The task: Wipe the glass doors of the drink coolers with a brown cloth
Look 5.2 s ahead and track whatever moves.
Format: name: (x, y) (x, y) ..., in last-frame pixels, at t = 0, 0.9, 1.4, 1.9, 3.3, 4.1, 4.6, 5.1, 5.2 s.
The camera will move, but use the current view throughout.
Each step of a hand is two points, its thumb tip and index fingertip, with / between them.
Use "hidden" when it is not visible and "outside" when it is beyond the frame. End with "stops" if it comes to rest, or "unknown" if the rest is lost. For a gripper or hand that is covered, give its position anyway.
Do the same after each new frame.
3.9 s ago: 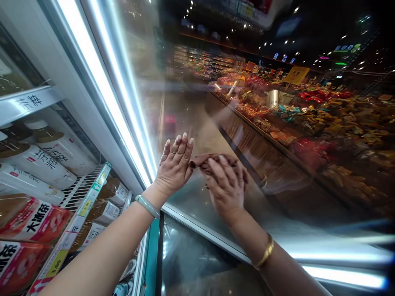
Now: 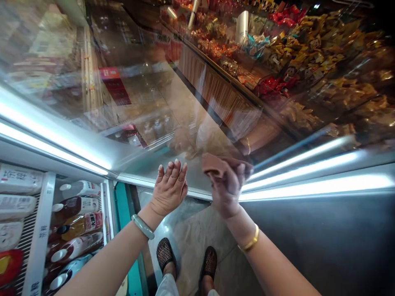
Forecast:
brown cloth: hidden (190, 162) (167, 150) (148, 144) (280, 133) hidden hidden hidden hidden
glass cooler door: (197, 78) (197, 78) (197, 78) (197, 78) (197, 78) outside outside outside outside
left hand: (184, 181)/(186, 168) (163, 173)/(161, 160) (142, 164)/(128, 150) (129, 157)/(114, 140) (234, 143)/(275, 103) unknown

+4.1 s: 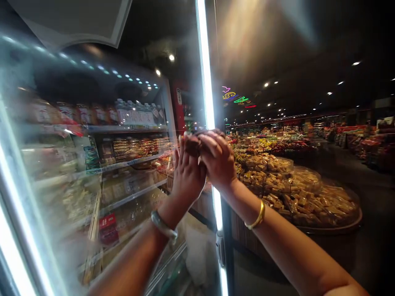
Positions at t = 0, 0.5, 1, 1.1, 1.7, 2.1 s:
brown cloth: (201, 143) (210, 132) (225, 118) (226, 91) (226, 87) (241, 116)
glass cooler door: (123, 189) (111, 180) (112, 181) (117, 180) (133, 215) (133, 260)
left hand: (201, 164)/(194, 141) (210, 150)/(205, 125) (217, 132)/(230, 102) (218, 114)/(230, 82) (232, 123)/(242, 82) (235, 153)/(246, 110)
right hand: (199, 155)/(191, 145) (209, 145)/(203, 127) (215, 128)/(229, 105) (216, 103)/(224, 78) (218, 116)/(214, 89) (232, 147)/(250, 118)

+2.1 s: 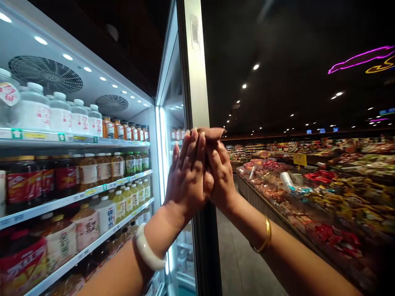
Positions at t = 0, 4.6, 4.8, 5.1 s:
brown cloth: (210, 138) hidden hidden (85, 218)
glass cooler door: (180, 218) (98, 197) stops

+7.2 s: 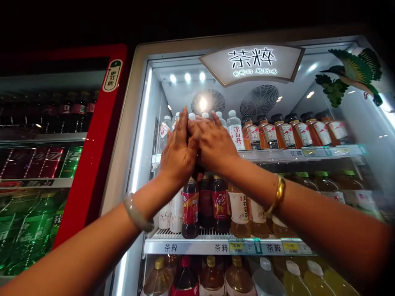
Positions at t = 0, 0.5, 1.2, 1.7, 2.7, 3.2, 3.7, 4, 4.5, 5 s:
brown cloth: (199, 136) (200, 119) (221, 133) (252, 135) (254, 123) (261, 131) (257, 130) (261, 111) (260, 114) (260, 116)
left hand: (197, 140)/(186, 113) (176, 114)/(171, 95) (209, 119)/(204, 100) (242, 122)/(237, 102) (245, 121)/(238, 103) (244, 121)/(238, 103) stops
right hand: (193, 144)/(185, 126) (190, 105)/(191, 104) (215, 122)/(210, 115) (247, 128)/(245, 119) (253, 124)/(248, 110) (256, 132)/(248, 119) (257, 127)/(249, 120) (251, 111)/(250, 106) (251, 112)/(249, 111) (252, 116)/(253, 100)

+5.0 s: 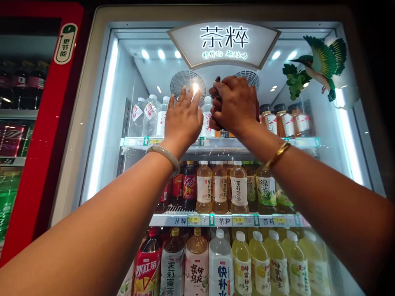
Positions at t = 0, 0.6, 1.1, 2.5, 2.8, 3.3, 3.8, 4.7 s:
brown cloth: (221, 105) (220, 110) (226, 104) (274, 95) (289, 105) (298, 110) (315, 108) (327, 120)
left hand: (201, 109)/(203, 90) (200, 110)/(202, 90) (201, 109)/(203, 89) (258, 113)/(255, 93) (261, 113)/(254, 93) (264, 112)/(254, 92) (267, 111)/(258, 92) (294, 138)/(297, 113)
right hand: (212, 105)/(215, 88) (216, 107)/(213, 96) (221, 104)/(220, 94) (267, 97)/(267, 86) (278, 106)/(274, 96) (286, 113)/(281, 101) (296, 110)/(297, 100) (313, 126)/(309, 117)

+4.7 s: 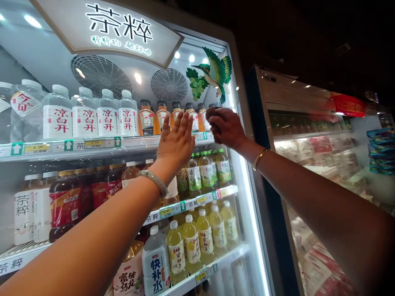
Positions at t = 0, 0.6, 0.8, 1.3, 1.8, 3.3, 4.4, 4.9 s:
brown cloth: (216, 120) (231, 120) (212, 137) (213, 149) (217, 160) (196, 161) (136, 145) (140, 155)
left hand: (193, 136)/(193, 115) (194, 137)/(195, 118) (196, 141)/(194, 121) (197, 151)/(194, 131) (197, 157)/(194, 137) (206, 172)/(218, 153) (162, 161)/(159, 148) (160, 167)/(159, 153)
right hand: (209, 125)/(207, 118) (224, 124)/(223, 115) (208, 140)/(205, 131) (206, 155)/(200, 145) (211, 168)/(204, 162) unknown

